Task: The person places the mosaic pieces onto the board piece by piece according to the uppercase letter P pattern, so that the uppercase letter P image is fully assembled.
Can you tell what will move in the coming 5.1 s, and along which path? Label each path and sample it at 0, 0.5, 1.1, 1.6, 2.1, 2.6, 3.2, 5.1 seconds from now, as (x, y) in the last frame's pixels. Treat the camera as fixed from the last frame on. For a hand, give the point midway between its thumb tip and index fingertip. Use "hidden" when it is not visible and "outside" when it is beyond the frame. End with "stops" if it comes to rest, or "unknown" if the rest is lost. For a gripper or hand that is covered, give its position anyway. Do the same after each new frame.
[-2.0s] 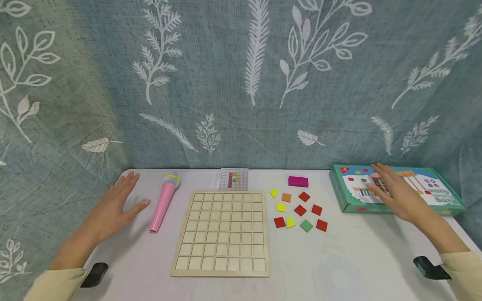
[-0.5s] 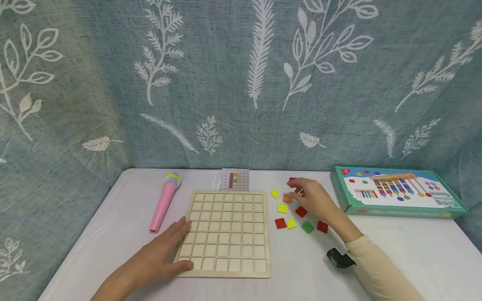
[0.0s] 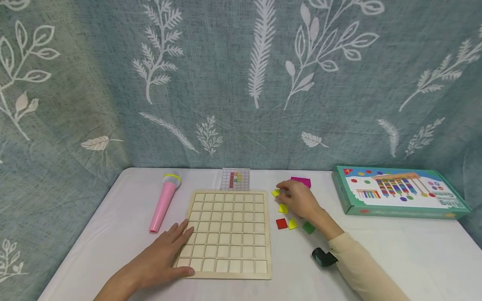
yellow cut-corner tile: (276, 193) (275, 192) (266, 193) (245, 204) (238, 208) stops
orange square tile: (288, 200) (288, 200) (288, 200) (288, 200) (288, 200) (288, 200) hidden (252, 200)
right hand: (266, 191) (262, 190) (252, 188) (231, 197) (225, 202) (227, 200) (268, 192) (236, 196)

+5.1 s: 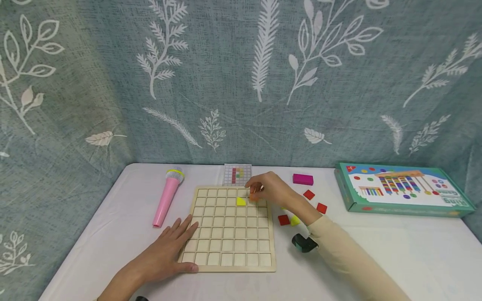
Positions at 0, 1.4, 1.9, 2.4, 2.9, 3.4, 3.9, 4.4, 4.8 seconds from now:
orange square tile: (254, 196) (231, 202) stops
red square tile: (309, 195) (309, 195) (309, 195) (309, 195) (308, 194) (307, 192) (308, 192) (303, 191) (283, 192)
right hand: (239, 192) (218, 196) (220, 194) (247, 187) (285, 189) (295, 192) (294, 189) (290, 186) (270, 186)

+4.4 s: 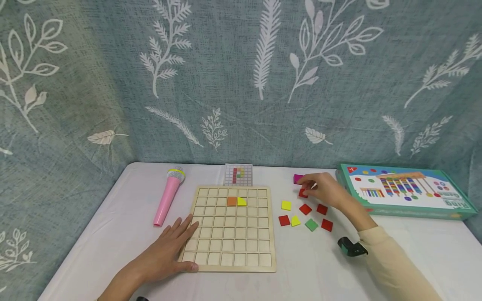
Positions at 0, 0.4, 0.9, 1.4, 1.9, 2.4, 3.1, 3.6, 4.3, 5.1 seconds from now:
red square tile: (304, 193) (283, 194) (254, 196) (232, 197) (221, 200) stops
right hand: (290, 188) (270, 187) (240, 191) (218, 192) (210, 194) (210, 195) (221, 189) (260, 192) (301, 202) (308, 203)

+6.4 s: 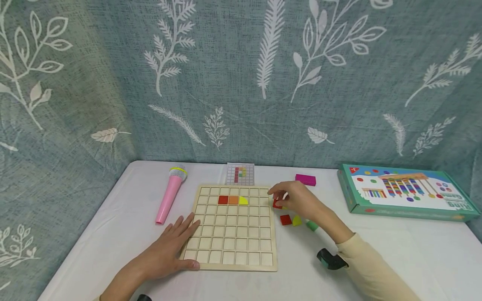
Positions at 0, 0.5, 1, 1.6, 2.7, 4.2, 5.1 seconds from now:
red square tile: (278, 204) (248, 206) (226, 207) (221, 210) stops
red square tile: (307, 208) (307, 208) (307, 208) (307, 208) (307, 208) (309, 210) (270, 208)
right hand: (262, 198) (233, 199) (214, 200) (208, 204) (240, 198) (293, 203) (256, 202)

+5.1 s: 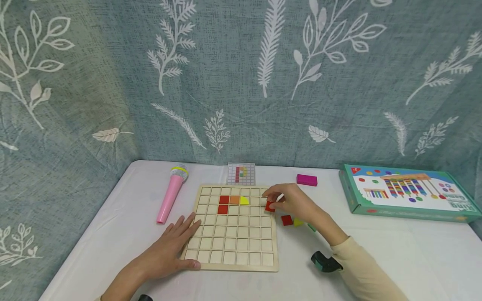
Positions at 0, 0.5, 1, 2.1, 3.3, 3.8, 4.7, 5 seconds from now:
red square tile: (270, 207) (244, 212) (222, 217) stops
red square tile: (287, 220) (287, 220) (287, 220) (287, 220) (287, 220) (286, 219) (272, 217) (254, 219)
right hand: (256, 201) (231, 205) (211, 210) (210, 216) (271, 218) (273, 218) (257, 213) (240, 214)

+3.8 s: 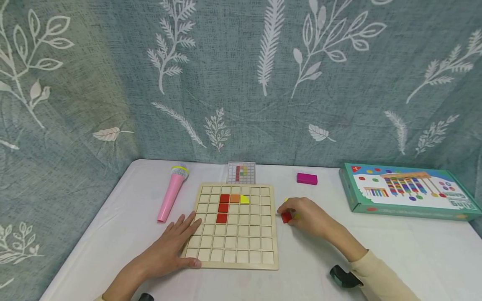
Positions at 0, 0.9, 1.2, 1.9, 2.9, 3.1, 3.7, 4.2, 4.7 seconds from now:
red square tile: (286, 217) (272, 215) (254, 217) (221, 224) (220, 230) stops
right hand: (273, 217) (257, 211) (240, 213) (208, 218) (209, 222) (215, 218) (271, 204) (305, 208) (312, 218)

